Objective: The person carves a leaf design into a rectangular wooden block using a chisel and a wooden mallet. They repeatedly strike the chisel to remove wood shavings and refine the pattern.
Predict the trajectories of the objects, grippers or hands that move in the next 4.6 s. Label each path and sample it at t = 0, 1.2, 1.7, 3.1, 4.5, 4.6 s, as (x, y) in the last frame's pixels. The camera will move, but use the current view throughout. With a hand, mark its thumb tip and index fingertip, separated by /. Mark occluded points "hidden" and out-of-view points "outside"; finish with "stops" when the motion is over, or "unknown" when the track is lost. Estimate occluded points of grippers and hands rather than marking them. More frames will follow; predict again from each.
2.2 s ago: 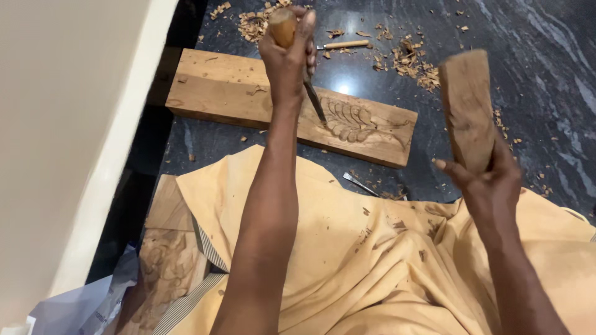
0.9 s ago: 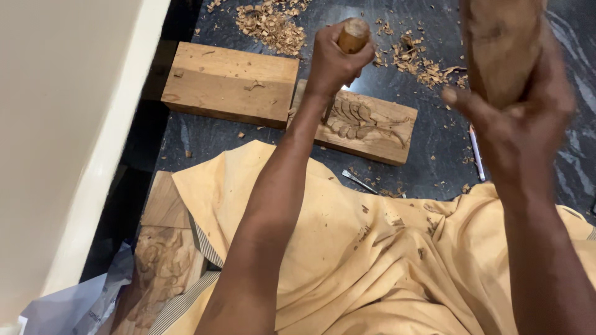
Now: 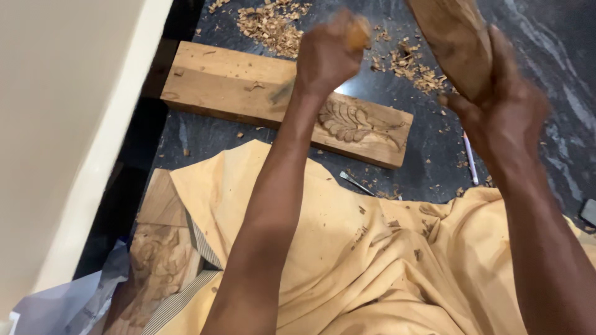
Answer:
wooden-handled chisel: (328, 56) (331, 66) (344, 66) (327, 65) (353, 62) (355, 61)
wooden mallet: (456, 42) (445, 40) (454, 34) (475, 42) (420, 23) (472, 16)
left hand: (357, 47)/(353, 30) (365, 37)/(360, 45) (378, 50)/(375, 43) (359, 43)/(354, 44) (380, 56)/(377, 50) (380, 55)/(377, 48)
right hand: (440, 102)/(486, 35) (422, 90)/(468, 11) (419, 75)/(464, 4) (440, 87)/(499, 19) (438, 69)/(449, 9) (432, 52)/(455, 2)

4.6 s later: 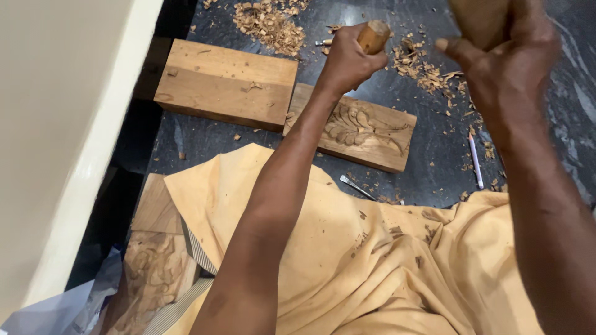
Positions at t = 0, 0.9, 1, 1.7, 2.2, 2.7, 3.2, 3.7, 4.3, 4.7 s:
wooden-handled chisel: (358, 63) (310, 59) (315, 60) (323, 66) (344, 78) (329, 74) (319, 64) (330, 72) (351, 79) (318, 64)
wooden mallet: (482, 19) (452, 124) (456, 124) (459, 118) (433, 35) (471, 70) (465, 124) (461, 101) (407, 49) (461, 98)
left hand: (383, 57)/(380, 50) (326, 28)/(322, 21) (331, 29)/(326, 25) (340, 39)/(337, 39) (369, 60)/(363, 48) (358, 62)/(359, 51) (352, 31)/(343, 25) (358, 53)/(356, 50) (369, 83)/(368, 69) (355, 32)/(340, 38)
right hand: (439, 55)/(464, 4) (432, 174)/(479, 127) (433, 174)/(481, 127) (434, 172)/(486, 122) (428, 87)/(467, 26) (445, 137)/(501, 78) (443, 176)/(493, 128) (436, 160)/(495, 103) (422, 112)/(450, 40) (446, 156)/(501, 95)

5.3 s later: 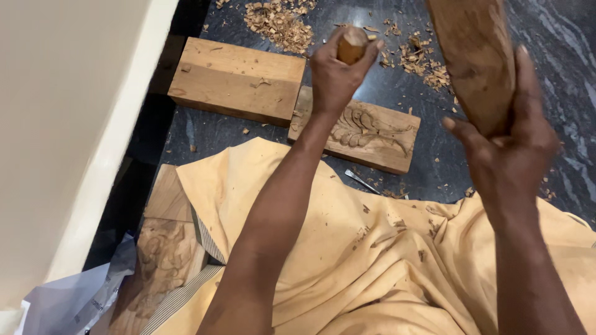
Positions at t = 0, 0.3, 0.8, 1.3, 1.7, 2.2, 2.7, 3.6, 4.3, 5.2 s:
wooden-handled chisel: (343, 71) (347, 76) (323, 65) (338, 69) (345, 71) (352, 77) (328, 65) (348, 75) (299, 93) (246, 177)
wooden mallet: (477, 61) (450, 53) (477, 96) (484, 88) (482, 73) (419, 38) (469, 55) (417, 43) (495, 176) (445, 188)
left hand: (377, 45)/(367, 41) (370, 74)/(372, 54) (357, 38)/(349, 39) (375, 50)/(366, 50) (376, 56)/(372, 48) (375, 65)/(377, 57) (350, 37)/(343, 37) (374, 51)/(360, 43) (320, 72)/(306, 59) (267, 179)/(255, 165)
right hand: (444, 123)/(513, 62) (431, 121)/(485, 54) (444, 156)/(497, 99) (444, 153)/(503, 92) (441, 140)/(512, 79) (430, 94)/(460, 34) (444, 121)/(499, 52) (424, 99)/(458, 42) (437, 173)/(441, 181) (408, 174)/(428, 162)

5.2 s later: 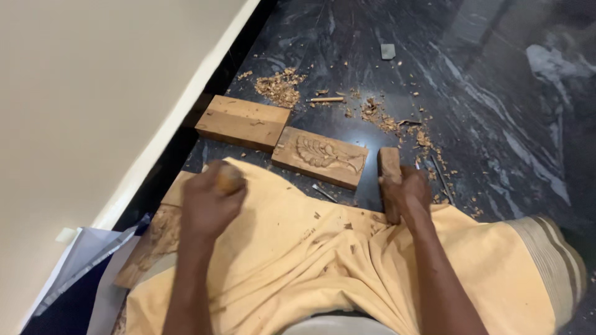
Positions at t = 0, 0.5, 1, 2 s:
wooden-handled chisel: (223, 186) (254, 220) (225, 226) (252, 244)
wooden mallet: (390, 181) (424, 172) stops
wooden block with leaf carving: (320, 156) (320, 156) (320, 156) (337, 147)
left hand: (243, 187)/(233, 175) (288, 208)/(284, 199) (258, 205)/(256, 182) (273, 232)/(253, 194)
right hand: (383, 182)/(402, 169) (460, 202)/(476, 181) (370, 233)/(373, 226) (363, 188)/(370, 124)

